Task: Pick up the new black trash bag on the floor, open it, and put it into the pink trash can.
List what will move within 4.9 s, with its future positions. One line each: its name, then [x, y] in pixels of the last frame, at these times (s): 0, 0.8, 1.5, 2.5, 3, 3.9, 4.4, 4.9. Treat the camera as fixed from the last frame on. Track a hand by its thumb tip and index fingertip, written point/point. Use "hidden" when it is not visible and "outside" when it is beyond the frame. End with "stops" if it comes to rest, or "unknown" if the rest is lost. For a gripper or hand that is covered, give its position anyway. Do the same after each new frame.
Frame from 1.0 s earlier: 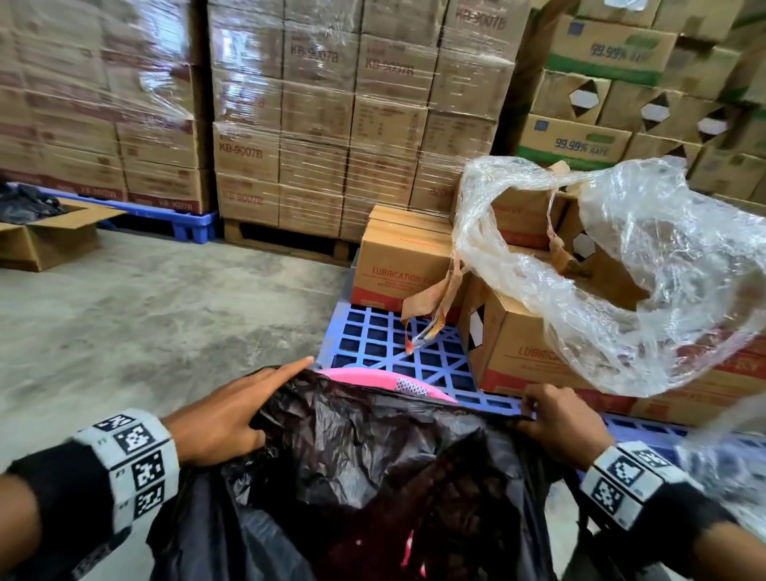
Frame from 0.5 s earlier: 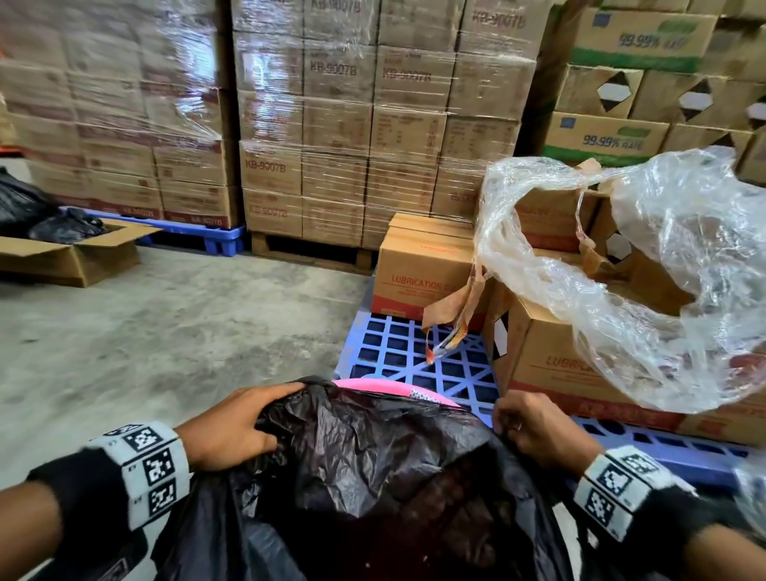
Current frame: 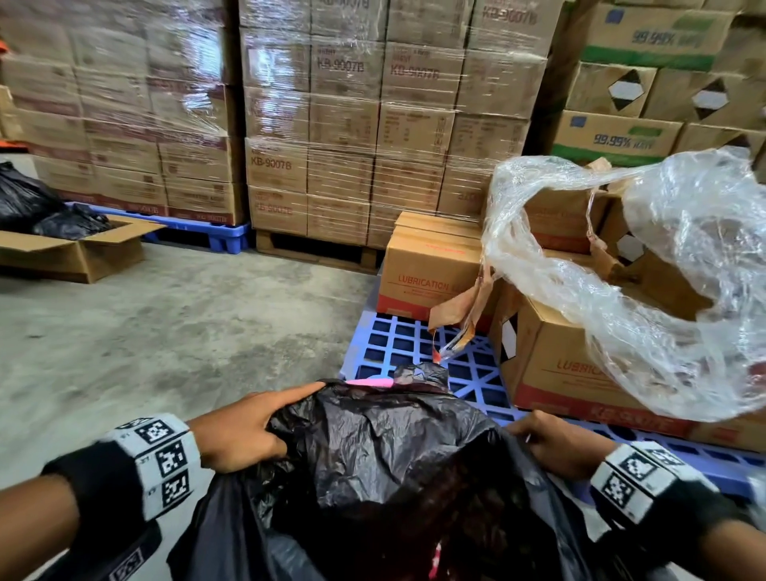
black trash bag: [383, 485] [378, 482] [379, 520] outside outside outside outside [417, 563]
pink trash can: [373, 383] [384, 471] outside outside outside outside outside outside
left hand: [286, 447]/[336, 380] [294, 453]/[357, 384] [335, 405]/[310, 403] outside outside outside [270, 517]/[288, 460] [270, 473]/[309, 412]
right hand: [514, 443]/[486, 450] [445, 377]/[449, 387] [472, 449]/[478, 420] outside outside [344, 497]/[354, 505] [499, 534]/[489, 483] [562, 508]/[524, 431]

